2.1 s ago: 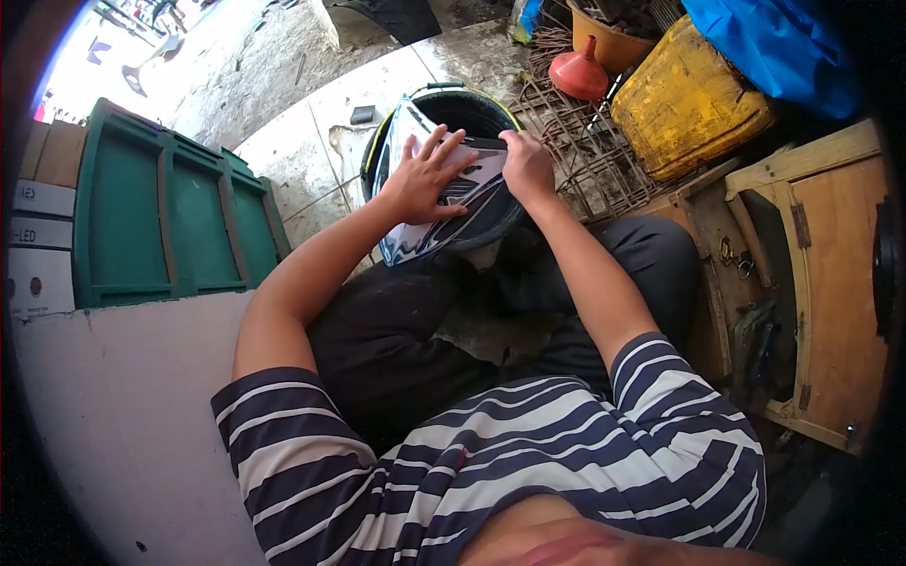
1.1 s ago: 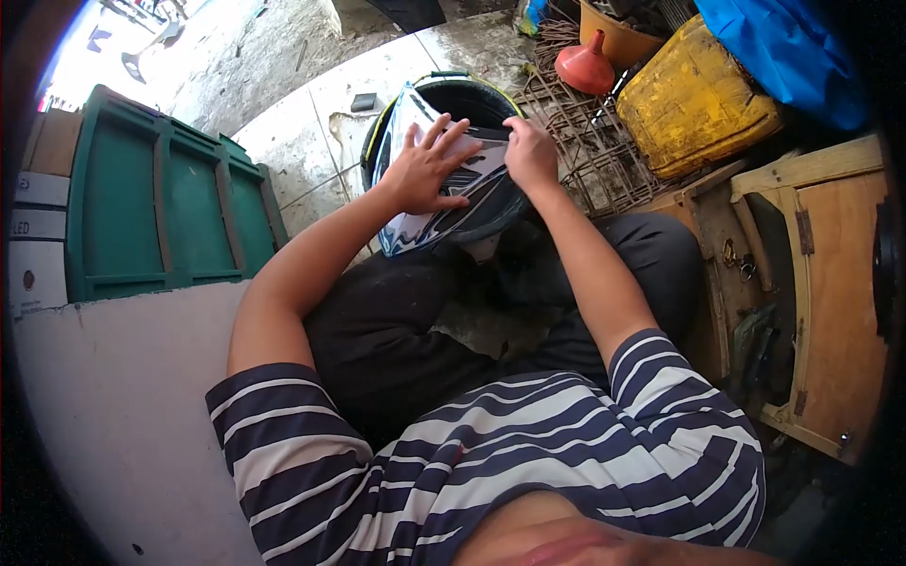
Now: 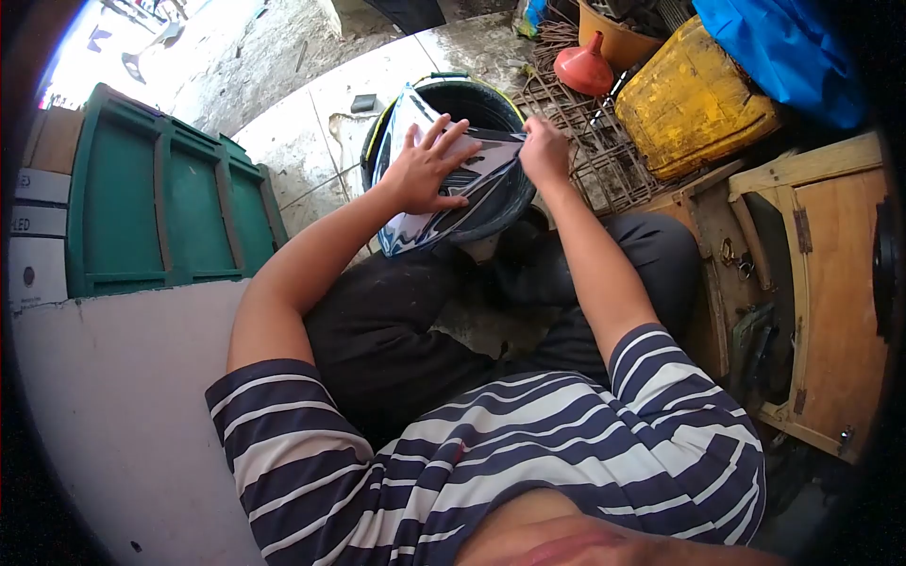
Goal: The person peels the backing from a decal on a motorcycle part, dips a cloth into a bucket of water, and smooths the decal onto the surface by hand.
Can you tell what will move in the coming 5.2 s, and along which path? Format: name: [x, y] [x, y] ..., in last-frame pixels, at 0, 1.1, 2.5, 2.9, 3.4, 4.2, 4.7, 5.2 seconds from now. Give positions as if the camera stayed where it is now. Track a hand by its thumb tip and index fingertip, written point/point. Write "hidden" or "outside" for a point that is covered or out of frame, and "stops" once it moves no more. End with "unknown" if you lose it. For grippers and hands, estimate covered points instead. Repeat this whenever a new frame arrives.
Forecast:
right hand: [529, 130]/[524, 128] [518, 135]/[512, 126] [520, 131]/[516, 119] [537, 132]/[532, 120] [509, 134]/[502, 124] [518, 131]/[511, 120] [534, 129]/[529, 119] [517, 134]/[509, 124]

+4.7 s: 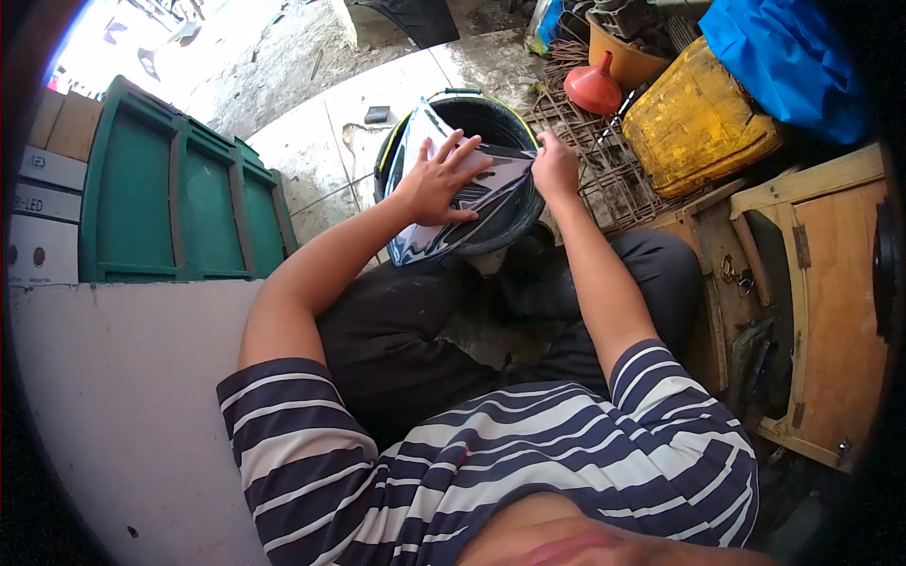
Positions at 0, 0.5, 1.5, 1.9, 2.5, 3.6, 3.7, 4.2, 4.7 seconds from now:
right hand: [544, 147]/[539, 137] [527, 152]/[519, 141] [532, 147]/[532, 124] [536, 147]/[532, 126] [535, 146]/[539, 124] [530, 146]/[528, 134] [536, 145]/[534, 134] [536, 147]/[534, 139] [535, 152]/[532, 143]

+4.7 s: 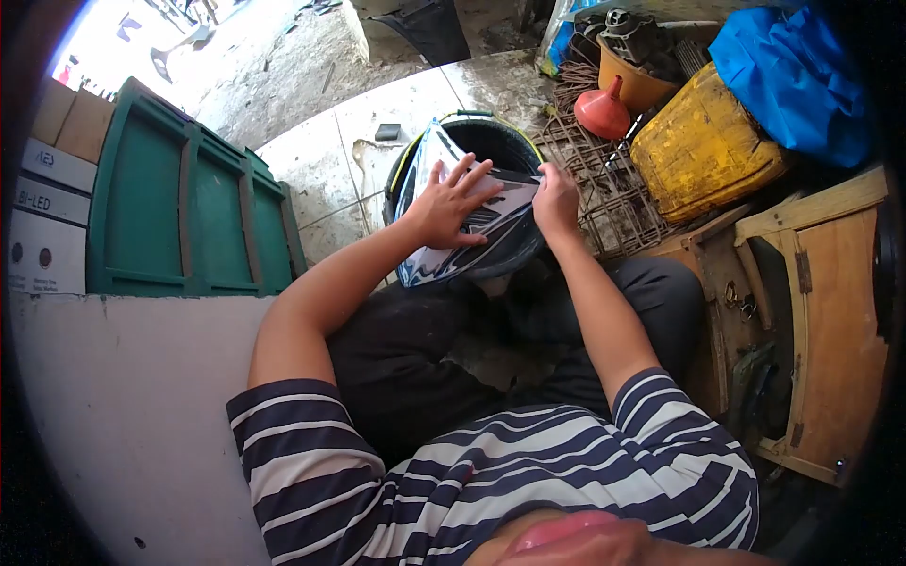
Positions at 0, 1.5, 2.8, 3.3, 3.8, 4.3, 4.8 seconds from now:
right hand: [545, 178]/[543, 169] [550, 179]/[545, 161] [554, 176]/[554, 149] [552, 178]/[548, 156] [554, 179]/[553, 156] stops

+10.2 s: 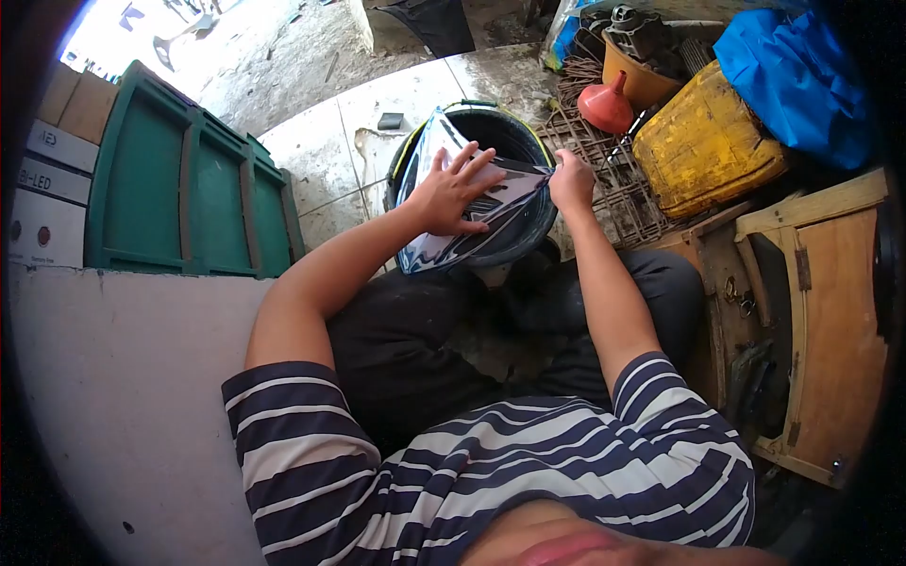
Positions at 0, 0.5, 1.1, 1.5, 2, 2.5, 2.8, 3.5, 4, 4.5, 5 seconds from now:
right hand: [562, 165]/[558, 152] [542, 164]/[533, 154] [546, 161]/[541, 150] [545, 164]/[537, 152] [558, 164]/[555, 152] [538, 166]/[535, 152] [537, 166]/[532, 153] [534, 168]/[528, 155] [556, 163]/[555, 150] [546, 163]/[541, 149] [539, 163]/[531, 152]

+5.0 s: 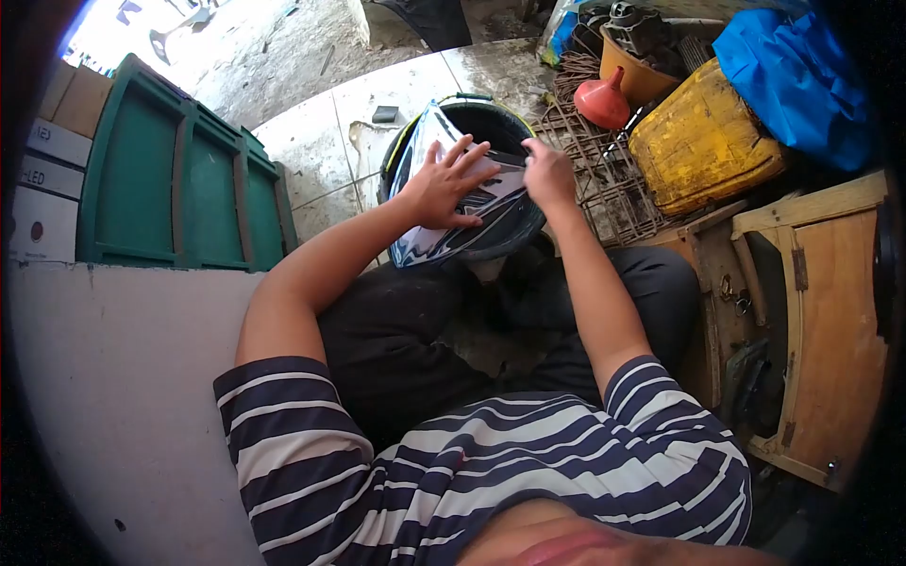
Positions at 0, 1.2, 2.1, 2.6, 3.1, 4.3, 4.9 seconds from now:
right hand: [534, 157]/[526, 146] [542, 156]/[539, 143] [544, 159]/[538, 151] [523, 160]/[514, 148] [540, 154]/[535, 141] [551, 160]/[548, 148] [527, 162]/[522, 150]

